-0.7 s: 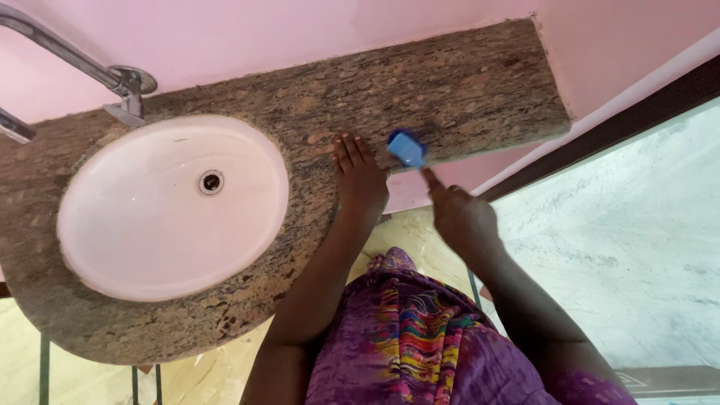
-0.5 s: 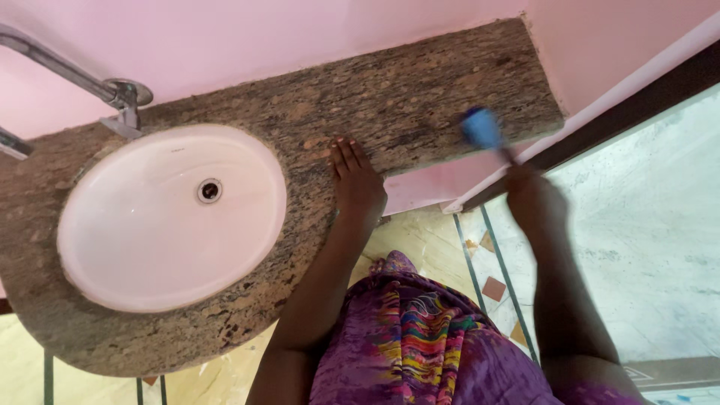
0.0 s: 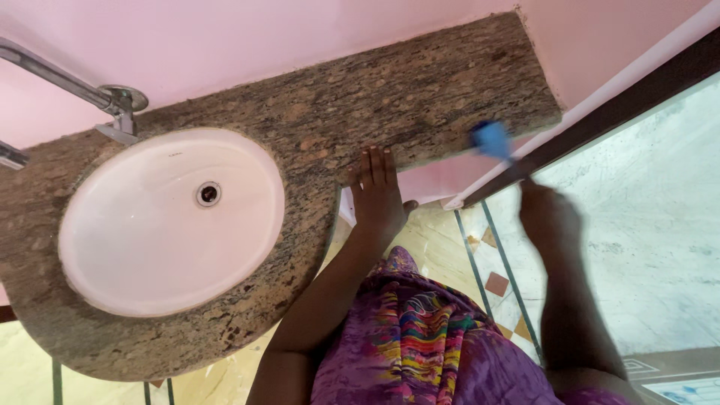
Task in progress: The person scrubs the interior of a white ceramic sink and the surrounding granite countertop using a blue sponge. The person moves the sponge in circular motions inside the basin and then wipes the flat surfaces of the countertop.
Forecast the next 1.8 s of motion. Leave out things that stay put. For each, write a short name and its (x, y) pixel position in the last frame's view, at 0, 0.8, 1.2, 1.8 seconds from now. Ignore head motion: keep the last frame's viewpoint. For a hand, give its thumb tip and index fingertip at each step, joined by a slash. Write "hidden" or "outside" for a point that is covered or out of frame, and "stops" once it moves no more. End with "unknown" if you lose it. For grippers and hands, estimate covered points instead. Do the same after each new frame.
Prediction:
blue scrub brush: (493, 141) (459, 82) (401, 42) (413, 66)
left hand: (417, 202)/(384, 148) (388, 216)/(345, 167) (389, 215)/(346, 167) (377, 225)/(329, 183)
right hand: (526, 187)/(519, 161) (445, 132)/(438, 103) (437, 81)/(435, 62) (428, 106)/(427, 88)

